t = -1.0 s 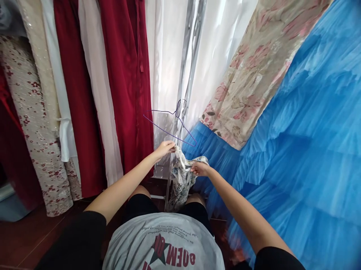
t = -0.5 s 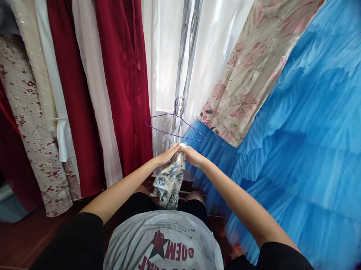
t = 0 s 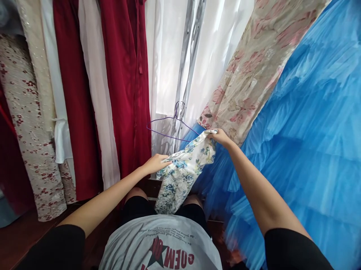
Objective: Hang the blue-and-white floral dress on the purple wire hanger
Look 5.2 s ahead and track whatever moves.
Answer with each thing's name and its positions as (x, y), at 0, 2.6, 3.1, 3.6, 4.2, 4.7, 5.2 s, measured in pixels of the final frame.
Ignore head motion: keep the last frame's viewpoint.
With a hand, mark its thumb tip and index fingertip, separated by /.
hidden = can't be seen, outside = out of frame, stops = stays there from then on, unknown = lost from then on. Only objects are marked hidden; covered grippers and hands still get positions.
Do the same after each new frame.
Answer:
blue-and-white floral dress: (182, 171) (169, 162) (123, 174) (175, 158) (174, 169) (173, 165) (173, 165)
purple wire hanger: (175, 127) (162, 121) (141, 133) (188, 113) (175, 129) (182, 129) (182, 129)
left hand: (172, 163)/(166, 166) (144, 124)/(144, 127) unknown
right hand: (208, 137)/(208, 134) (190, 119)/(183, 122) (171, 150)/(176, 125) (206, 131)/(215, 132) (202, 144)/(208, 133) (174, 170)/(176, 172) (176, 168)/(179, 173)

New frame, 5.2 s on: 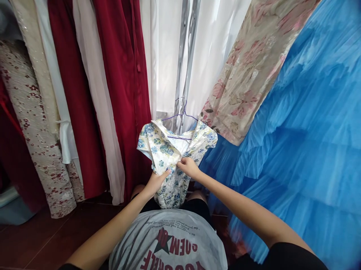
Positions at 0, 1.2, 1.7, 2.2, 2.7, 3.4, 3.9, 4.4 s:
blue-and-white floral dress: (175, 161) (178, 158) (180, 162) (180, 161) (188, 175) (176, 178) (175, 171) (173, 165)
left hand: (171, 169)/(168, 160) (187, 183)/(190, 177) (185, 117)/(185, 119) (153, 136)/(153, 139) (191, 147)/(190, 150) (185, 152)/(182, 159) (155, 157)/(152, 155) (157, 132)/(154, 133)
right hand: (178, 163)/(182, 169) (191, 121)/(191, 124) (187, 128)/(185, 130) (185, 141)/(183, 143) (186, 167)/(187, 168) (186, 153)/(187, 158) (202, 153)/(202, 150) (197, 138)/(195, 137)

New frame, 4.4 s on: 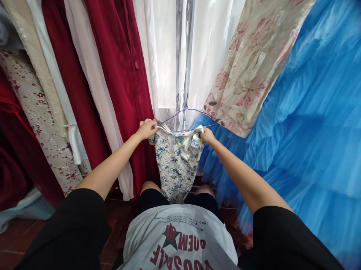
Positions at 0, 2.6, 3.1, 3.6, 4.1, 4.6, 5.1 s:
purple wire hanger: (186, 120) hidden hidden (175, 124) stops
right hand: (201, 133)/(199, 132) (245, 162)/(200, 173) (201, 155)/(196, 161) (182, 164)/(186, 166) (185, 162)/(187, 164) (185, 165)/(190, 167) (183, 152)/(185, 155)

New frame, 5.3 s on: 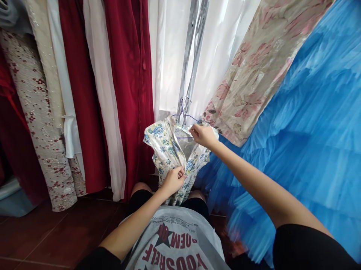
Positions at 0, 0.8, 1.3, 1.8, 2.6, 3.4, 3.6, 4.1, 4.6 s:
blue-and-white floral dress: (176, 159) (178, 157) (178, 156) (178, 155) (179, 160) (184, 159) (188, 162) (181, 181) (192, 176)
left hand: (186, 176)/(183, 177) (182, 175)/(180, 176) (181, 173)/(179, 174) (182, 179)/(183, 180) (189, 117)/(188, 120) (155, 136)/(156, 140) (176, 148)/(174, 150) (195, 149)/(197, 153) (177, 165)/(170, 169)
right hand: (189, 136)/(190, 137) (184, 163)/(186, 165) (186, 162)/(187, 162) (189, 130)/(188, 129) (192, 125)/(190, 127) (192, 159)/(191, 159) (196, 171)/(196, 171) (188, 154)/(184, 159) (214, 152)/(213, 147)

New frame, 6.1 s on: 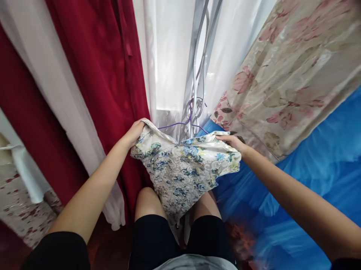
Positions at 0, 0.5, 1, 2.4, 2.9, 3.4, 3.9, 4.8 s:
blue-and-white floral dress: (180, 169) (184, 168) (188, 168) hidden hidden (190, 182) (196, 189) (197, 186)
purple wire hanger: (187, 129) (187, 129) (191, 126) hidden hidden (208, 142) stops

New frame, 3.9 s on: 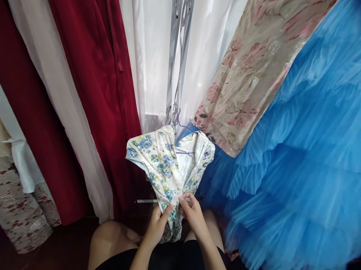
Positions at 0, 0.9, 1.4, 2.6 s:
left hand: (172, 206)/(173, 200) (169, 199)/(169, 197) (174, 206)/(173, 203) (179, 207)/(179, 209)
right hand: (180, 195)/(182, 200) (188, 200)/(187, 206) (184, 201)/(183, 212) (178, 206)/(181, 217)

